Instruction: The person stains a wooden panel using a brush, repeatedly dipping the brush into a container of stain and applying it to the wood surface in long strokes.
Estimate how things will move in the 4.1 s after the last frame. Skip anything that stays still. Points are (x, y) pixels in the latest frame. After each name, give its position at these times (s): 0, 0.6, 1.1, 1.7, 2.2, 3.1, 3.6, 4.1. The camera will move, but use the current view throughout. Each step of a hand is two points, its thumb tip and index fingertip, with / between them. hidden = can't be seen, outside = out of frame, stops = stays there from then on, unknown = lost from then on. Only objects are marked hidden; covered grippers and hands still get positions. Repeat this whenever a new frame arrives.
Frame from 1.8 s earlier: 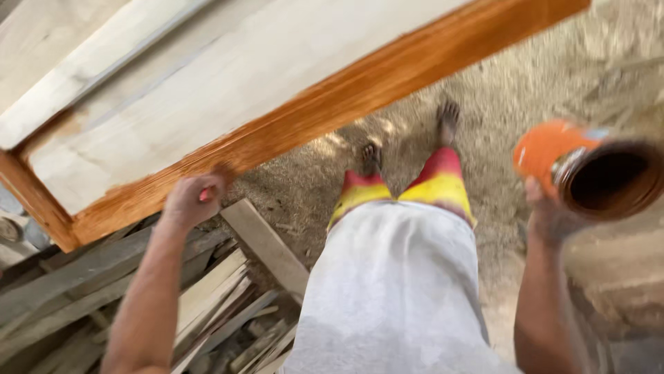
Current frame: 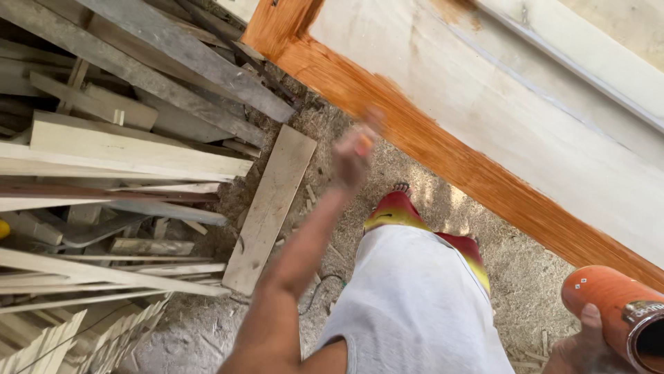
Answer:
paintbrush with orange and red handle: (367, 133) (425, 138) outside outside outside outside outside outside
orange can of wood stain: (620, 314) (611, 335) outside outside outside outside outside outside
left hand: (365, 131)/(370, 138) (429, 141)/(427, 149) outside outside outside outside outside outside
right hand: (585, 309)/(651, 312) (569, 315)/(636, 337) (624, 361)/outside outside outside outside outside outside

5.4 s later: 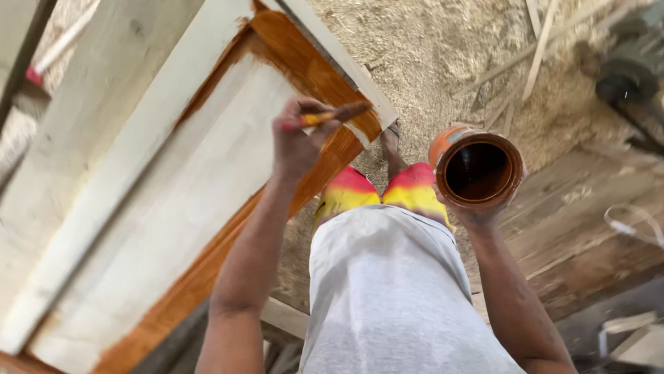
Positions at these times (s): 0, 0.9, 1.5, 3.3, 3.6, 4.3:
paintbrush with orange and red handle: (326, 116) (326, 105) (366, 175) outside outside outside
orange can of wood stain: (474, 167) (429, 219) (422, 225) (360, 175) (375, 169) (435, 142)
left hand: (344, 131)/(334, 120) (334, 115)/(330, 108) (368, 190)/(369, 180) outside unknown
right hand: (436, 191)/(508, 166) (391, 229)/(452, 214) (387, 238)/(452, 222) (333, 193)/(382, 159) (342, 187)/(397, 153) (406, 172)/(467, 137)

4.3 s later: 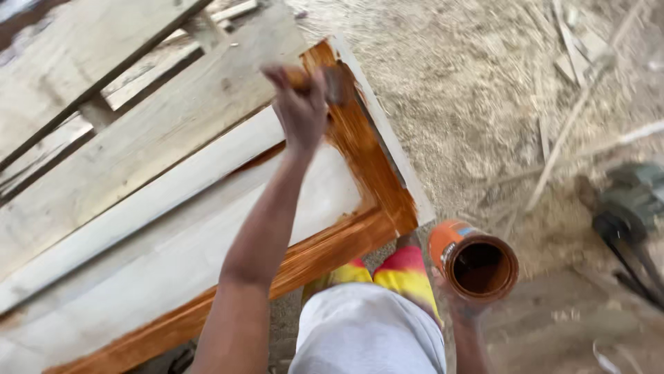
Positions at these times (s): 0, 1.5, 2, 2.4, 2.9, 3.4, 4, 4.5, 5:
paintbrush with orange and red handle: (313, 81) hidden (427, 217) (375, 146) (378, 153) (420, 248) (426, 239) (352, 109) (316, 83)
orange can of wood stain: (473, 261) (555, 269) (547, 265) (539, 286) (540, 276) (540, 272) (538, 254) (528, 259) (522, 254)
left hand: (304, 88)/(311, 90) (354, 83)/(348, 83) (426, 211)/(420, 205) (394, 146)/(391, 147) (386, 171)/(390, 166) (434, 276)/(436, 265) (420, 252)/(418, 240) (362, 107)/(347, 94) (336, 73)/(332, 79)
right hand: (439, 279)/(506, 267) (516, 287)/(583, 257) (502, 285)/(580, 264) (493, 290)/(568, 278) (496, 290)/(573, 276) (498, 291)/(569, 265) (497, 272)/(569, 244) (490, 281)/(558, 249) (482, 272)/(555, 244)

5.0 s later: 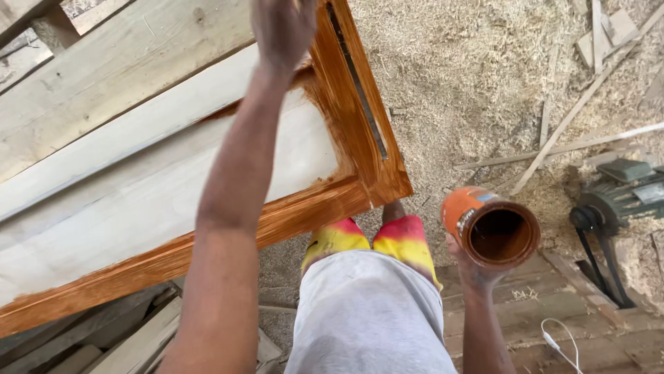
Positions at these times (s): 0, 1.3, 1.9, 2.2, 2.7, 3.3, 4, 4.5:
paintbrush with orange and red handle: (303, 5) (301, 9) (344, 158) (378, 203) (390, 245) (380, 254) (386, 239) (410, 245)
orange can of wood stain: (491, 229) (520, 209) (511, 216) (509, 230) (507, 245) (506, 251) (561, 201) (548, 210)
left hand: outside/(322, 4) (307, 11)/(301, 8) (341, 156)/(345, 154) (375, 211)/(383, 206) (392, 246)/(393, 243) (388, 255)/(378, 255) (393, 234)/(388, 238) (415, 245)/(407, 244)
right hand: (448, 241)/(526, 224) (473, 225)/(564, 215) (469, 240)/(551, 216) (465, 251)/(544, 229) (460, 264)/(539, 248) (467, 264)/(533, 248) (529, 236)/(582, 182) (522, 244)/(563, 188)

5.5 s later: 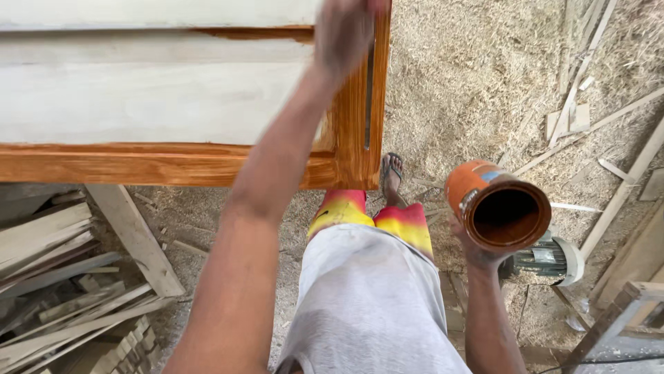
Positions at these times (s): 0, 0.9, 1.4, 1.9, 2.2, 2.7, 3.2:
paintbrush with orange and red handle: (376, 6) outside (344, 98) (224, 320) (199, 301) (71, 367) (71, 300)
orange can of wood stain: (498, 206) (479, 232) (455, 212) (284, 254) (211, 283) (110, 295) (95, 252)
left hand: (368, 27)/(376, 38) outside (349, 94)/(344, 97) (226, 318)/(226, 319) (206, 299)/(199, 303) (65, 363)/(68, 369) (64, 308)/(70, 303)
right hand: (451, 222)/(531, 210) (439, 240)/(511, 233) (411, 222)/(473, 200) (278, 262)/(288, 243) (219, 290)/(203, 279) (124, 299)/(93, 292) (101, 261)/(86, 244)

